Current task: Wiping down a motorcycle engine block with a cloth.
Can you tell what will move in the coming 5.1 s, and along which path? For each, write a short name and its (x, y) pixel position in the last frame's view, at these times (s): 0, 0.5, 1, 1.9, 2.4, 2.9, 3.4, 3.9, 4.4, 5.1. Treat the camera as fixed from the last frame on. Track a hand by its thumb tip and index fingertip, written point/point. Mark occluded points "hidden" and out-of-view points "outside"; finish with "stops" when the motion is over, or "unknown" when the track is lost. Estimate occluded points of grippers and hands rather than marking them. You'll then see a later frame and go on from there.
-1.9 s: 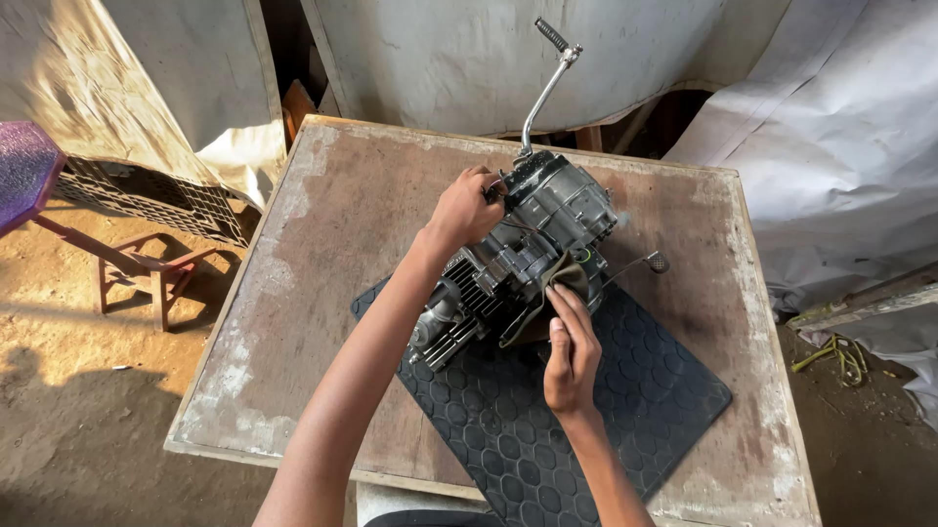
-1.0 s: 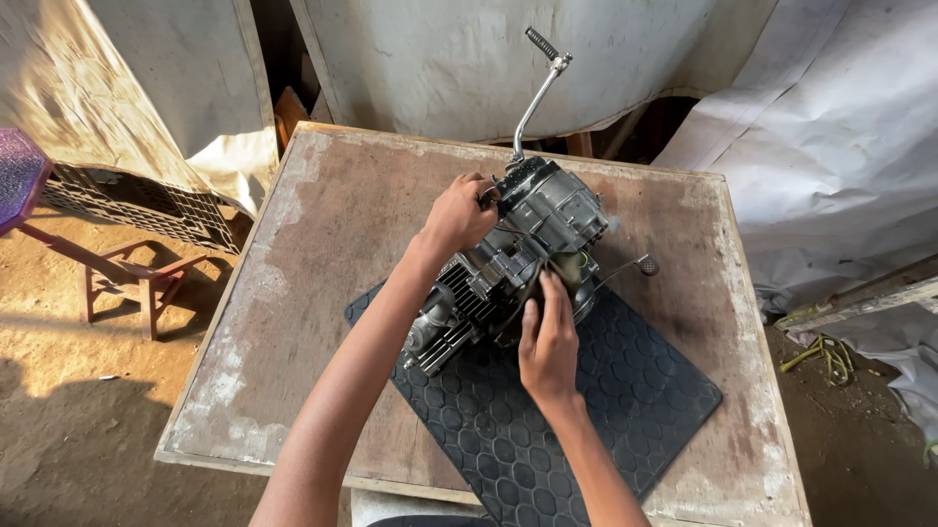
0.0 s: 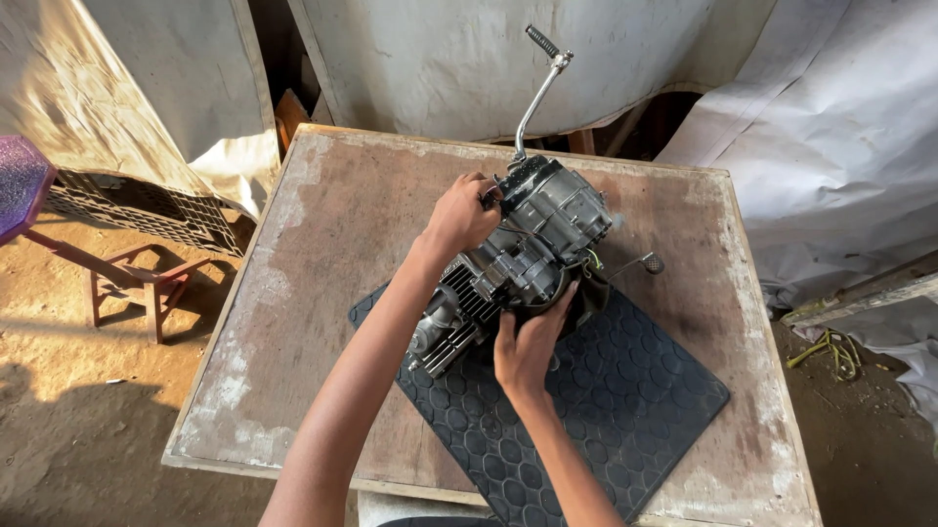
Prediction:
olive green cloth: (573, 302) (568, 301) (575, 299) (502, 351) (515, 336) (533, 324) (554, 313) (590, 294) (591, 309) (518, 348)
right hand: (506, 312)/(571, 281) (485, 331)/(550, 301) (490, 323)/(561, 288) (464, 401)/(490, 368) (489, 383)/(515, 327) (491, 362)/(540, 321) (499, 343)/(556, 305) (573, 301)/(600, 284) (557, 303)/(591, 295) (519, 347)/(502, 357)

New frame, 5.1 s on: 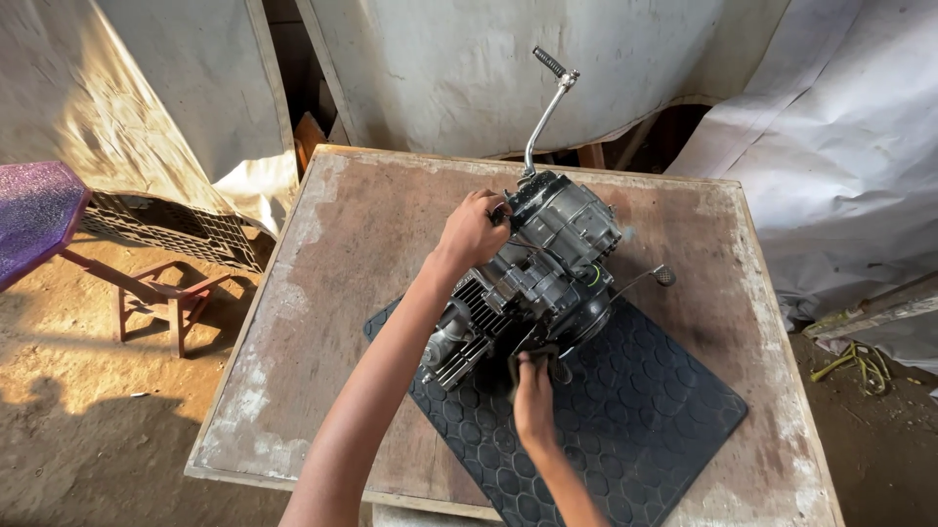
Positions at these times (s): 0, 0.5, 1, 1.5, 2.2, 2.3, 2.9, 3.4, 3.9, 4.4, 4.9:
olive green cloth: (528, 360) (547, 360) (548, 360) (551, 360) (537, 373) (525, 385) (518, 381) (527, 374) stops
right hand: (528, 359)/(512, 369) (534, 378)/(535, 362) (541, 377)/(538, 364) (546, 381)/(544, 359) (535, 392)/(533, 370) (528, 401)/(527, 372) (531, 396)/(529, 372) (534, 390)/(528, 372) (526, 392)/(526, 361) (539, 383)/(537, 357) (542, 387)/(536, 374)

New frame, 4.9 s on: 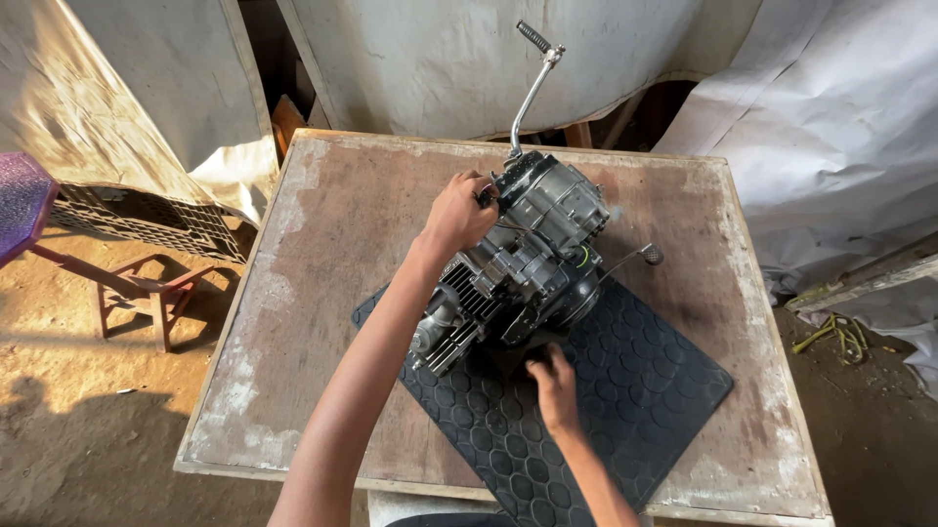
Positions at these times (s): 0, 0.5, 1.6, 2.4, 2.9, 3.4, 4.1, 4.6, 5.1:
olive green cloth: (519, 353) (515, 358) (605, 263) (580, 292) (590, 275) (580, 303) (593, 285) (583, 296) (593, 288)
right hand: (533, 368)/(527, 356) (528, 366)/(526, 354) (606, 263)/(613, 255) (545, 322)/(563, 299) (597, 248)/(597, 252) (535, 331)/(562, 318) (587, 315)/(598, 270) (558, 341)/(568, 327) (580, 309)/(588, 290)

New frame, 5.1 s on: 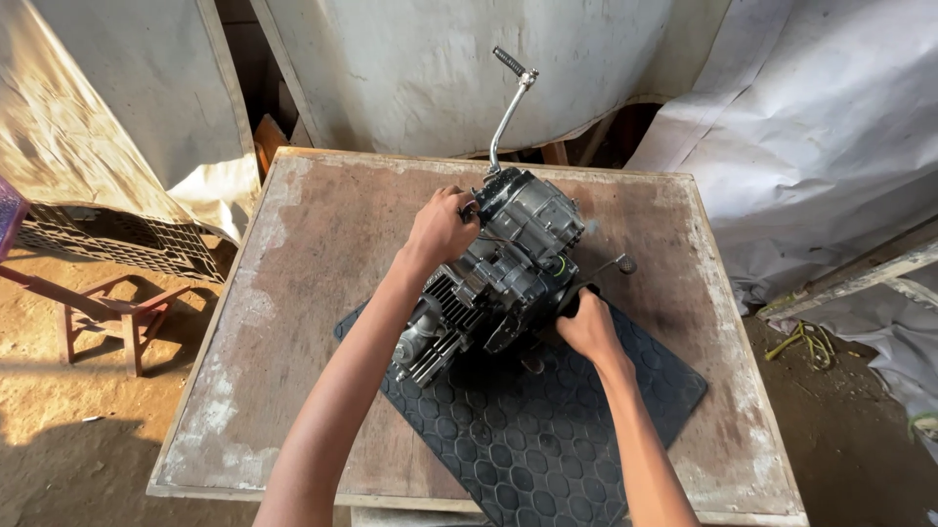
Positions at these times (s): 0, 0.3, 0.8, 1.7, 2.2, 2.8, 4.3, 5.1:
olive green cloth: (575, 299) (572, 298) (576, 292) (567, 309) (565, 297) (562, 307) (571, 295) (628, 284)
left hand: (474, 220)/(475, 213) (474, 220)/(475, 213) (475, 221)/(475, 213) (476, 220)/(474, 212) (471, 218)/(470, 210) (476, 220)/(474, 212) (475, 220)/(473, 213) (488, 252)/(471, 239)
right hand: (563, 319)/(570, 300) (553, 345)/(566, 313) (547, 346)/(560, 322) (538, 368)/(549, 340) (559, 317)/(561, 295) (518, 387)/(529, 343) (532, 339)/(560, 305) (649, 243)/(642, 245)

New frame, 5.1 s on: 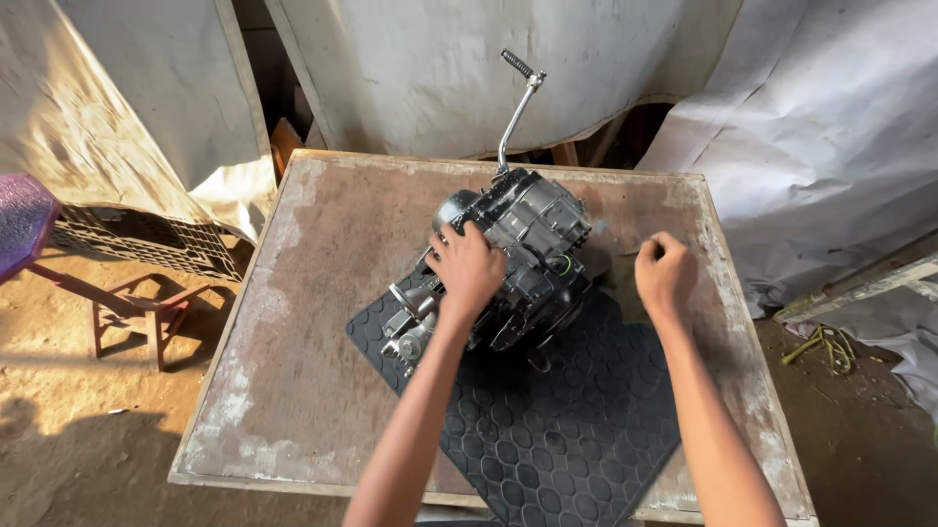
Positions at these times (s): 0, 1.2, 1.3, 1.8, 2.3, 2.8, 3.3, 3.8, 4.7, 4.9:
grey motorcycle engine with kick-start lever: (495, 272) (491, 271) (491, 271) (486, 269) (481, 266) stops
olive green cloth: (632, 285) (598, 267) (598, 268) (596, 303) (600, 325) (605, 291) (608, 265) (609, 280) (608, 275) (590, 293)
left hand: (492, 253)/(476, 241) (482, 242)/(486, 237) (480, 241)/(485, 237) (453, 223)/(469, 216) (451, 222)/(470, 212) (446, 222)/(465, 216) stops
right hand: (653, 244)/(646, 247) (616, 265)/(630, 266) (615, 265)/(629, 268) (607, 305)/(615, 315) (622, 289)/(620, 292) (643, 278)/(639, 278) (589, 290)/(600, 258) (595, 296)/(599, 278) (595, 297)/(596, 294) (593, 305)/(592, 296)

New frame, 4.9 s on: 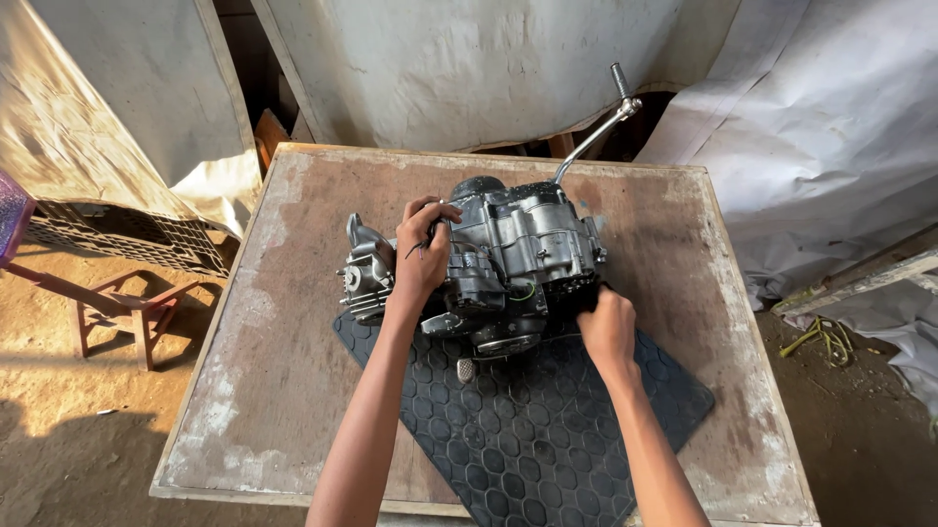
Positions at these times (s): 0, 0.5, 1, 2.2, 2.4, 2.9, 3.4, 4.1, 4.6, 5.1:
olive green cloth: (592, 297) (611, 278) (619, 278) (610, 288) (610, 292) (611, 285) (622, 292) (570, 223) (582, 216) (573, 221)
right hand: (595, 310)/(594, 300) (591, 294)/(598, 275) (602, 294)/(596, 297) (596, 303)/(595, 291) (595, 299)/(595, 300) (593, 301)/(601, 290) (605, 293)/(611, 290) (546, 227)/(544, 209) (523, 198)/(536, 167) (534, 240)/(541, 203)

